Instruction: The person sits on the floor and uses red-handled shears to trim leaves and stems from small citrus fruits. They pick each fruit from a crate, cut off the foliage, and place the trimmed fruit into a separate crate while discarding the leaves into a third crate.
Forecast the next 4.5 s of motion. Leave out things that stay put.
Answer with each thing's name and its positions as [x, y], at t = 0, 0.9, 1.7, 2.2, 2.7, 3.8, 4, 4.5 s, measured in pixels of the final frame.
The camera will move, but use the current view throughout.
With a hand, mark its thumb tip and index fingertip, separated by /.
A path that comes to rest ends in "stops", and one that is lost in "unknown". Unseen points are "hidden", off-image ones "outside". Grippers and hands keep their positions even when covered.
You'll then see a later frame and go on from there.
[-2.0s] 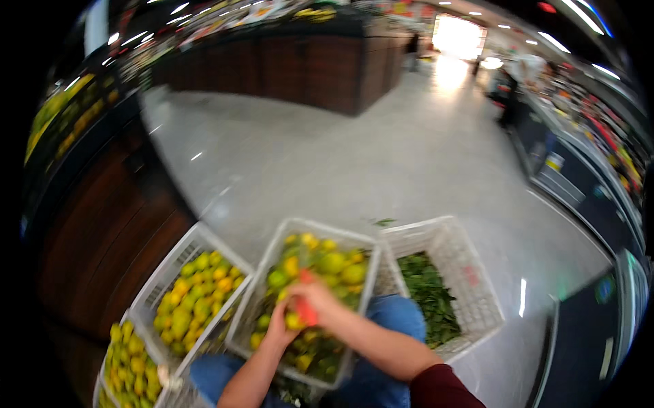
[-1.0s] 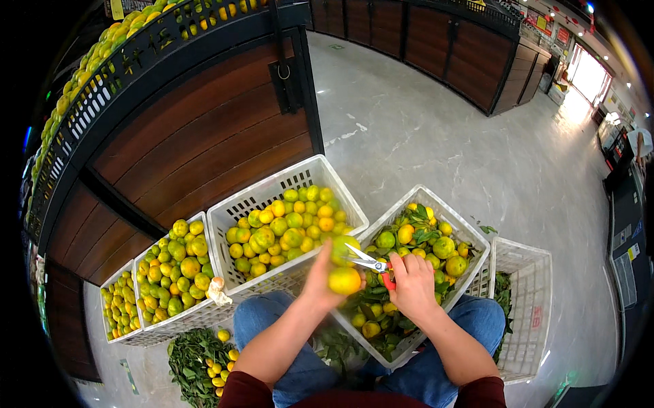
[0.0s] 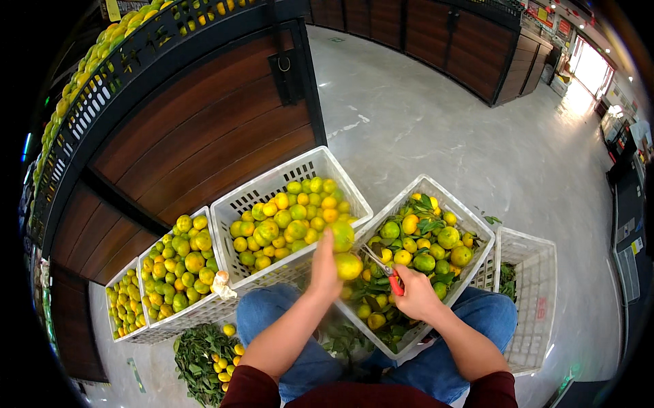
red-handled shears: [390, 273] [380, 284] [436, 250] [439, 251] [427, 252] [420, 249] [415, 251] [396, 256]
left hand: [323, 230]/[343, 230] [337, 240]/[335, 227] [322, 230]/[328, 226] [384, 309]/[386, 295] [414, 305]/[396, 296] [426, 301]/[411, 285] [425, 295]/[411, 286] [414, 294]/[415, 286]
right hand: [396, 291]/[395, 273] [390, 297]/[387, 282] [421, 264]/[424, 252] [422, 266]/[425, 252] [414, 265]/[417, 255] [405, 255]/[405, 243] [403, 248]/[404, 241] [386, 256]/[388, 248]

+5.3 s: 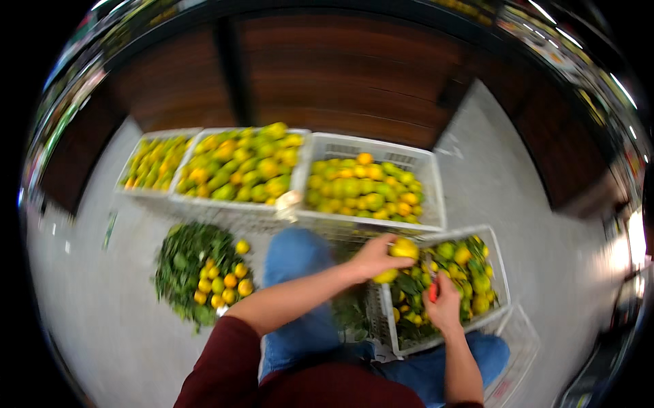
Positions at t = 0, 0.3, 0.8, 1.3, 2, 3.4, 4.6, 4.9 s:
red-handled shears: [433, 284] [423, 289] [413, 306] [419, 309] [422, 297] [444, 287] [462, 285] [466, 284]
yellow citrus fruit: [405, 250] [398, 262] [399, 286] [401, 286] [407, 297] hidden [413, 227] [369, 194]
yellow-green citrus fruit: [385, 274] [381, 285] [379, 301] hidden hidden hidden [420, 248] [385, 207]
left hand: [410, 264]/[402, 244] [405, 272]/[399, 256] [402, 299]/[397, 276] [400, 301]/[402, 274] [401, 310]/[411, 286] [363, 318]/[378, 309] [409, 210]/[423, 221] [358, 182]/[372, 187]
right hand: [429, 291]/[437, 278] [422, 301]/[430, 283] [412, 320]/[419, 308] [419, 320]/[425, 311] [409, 303]/[412, 290] [441, 283]/[438, 274] [454, 285]/[451, 281] [459, 287]/[456, 280]

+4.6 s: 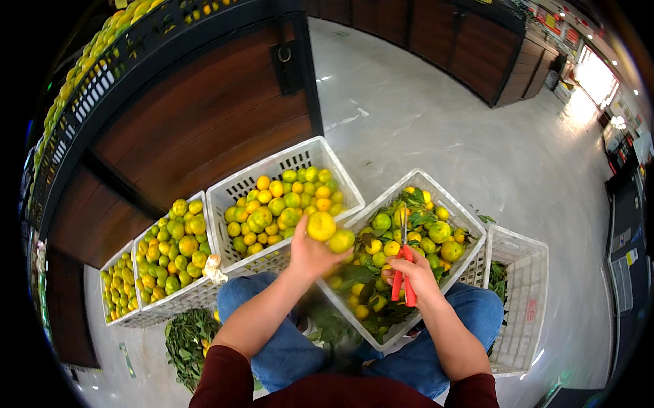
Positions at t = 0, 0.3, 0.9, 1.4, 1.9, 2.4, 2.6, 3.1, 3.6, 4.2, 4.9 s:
red-handled shears: [405, 254] [407, 251] [457, 234] [449, 229] [430, 231] [385, 261] [380, 271] [377, 272] [372, 293] [431, 260] [471, 238]
yellow citrus fruit: [321, 226] [269, 219] hidden hidden hidden hidden hidden hidden hidden hidden hidden
yellow-green citrus fruit: [340, 241] [290, 221] hidden hidden hidden hidden hidden hidden hidden hidden hidden
yellow citrus fruit: hidden hidden [389, 273] [394, 276] [350, 240] [337, 241] [343, 240] [356, 253] [355, 266] [254, 222] hidden
left hand: [304, 215]/[330, 213] [250, 217]/[270, 209] [388, 281]/[389, 266] [400, 281]/[392, 266] [337, 224]/[356, 234] [325, 229]/[340, 230] [329, 231]/[345, 229] [354, 250]/[353, 240] [359, 267]/[350, 254] [245, 226]/[259, 223] [382, 263]/[389, 243]
right hand: [393, 260]/[392, 254] [398, 260]/[396, 252] [451, 237]/[449, 229] [445, 235]/[441, 229] [424, 234]/[423, 227] [386, 280]/[392, 257] [383, 289]/[386, 264] [377, 290]/[385, 265] [370, 306]/[375, 299] [417, 265]/[418, 255] [463, 246]/[460, 234]

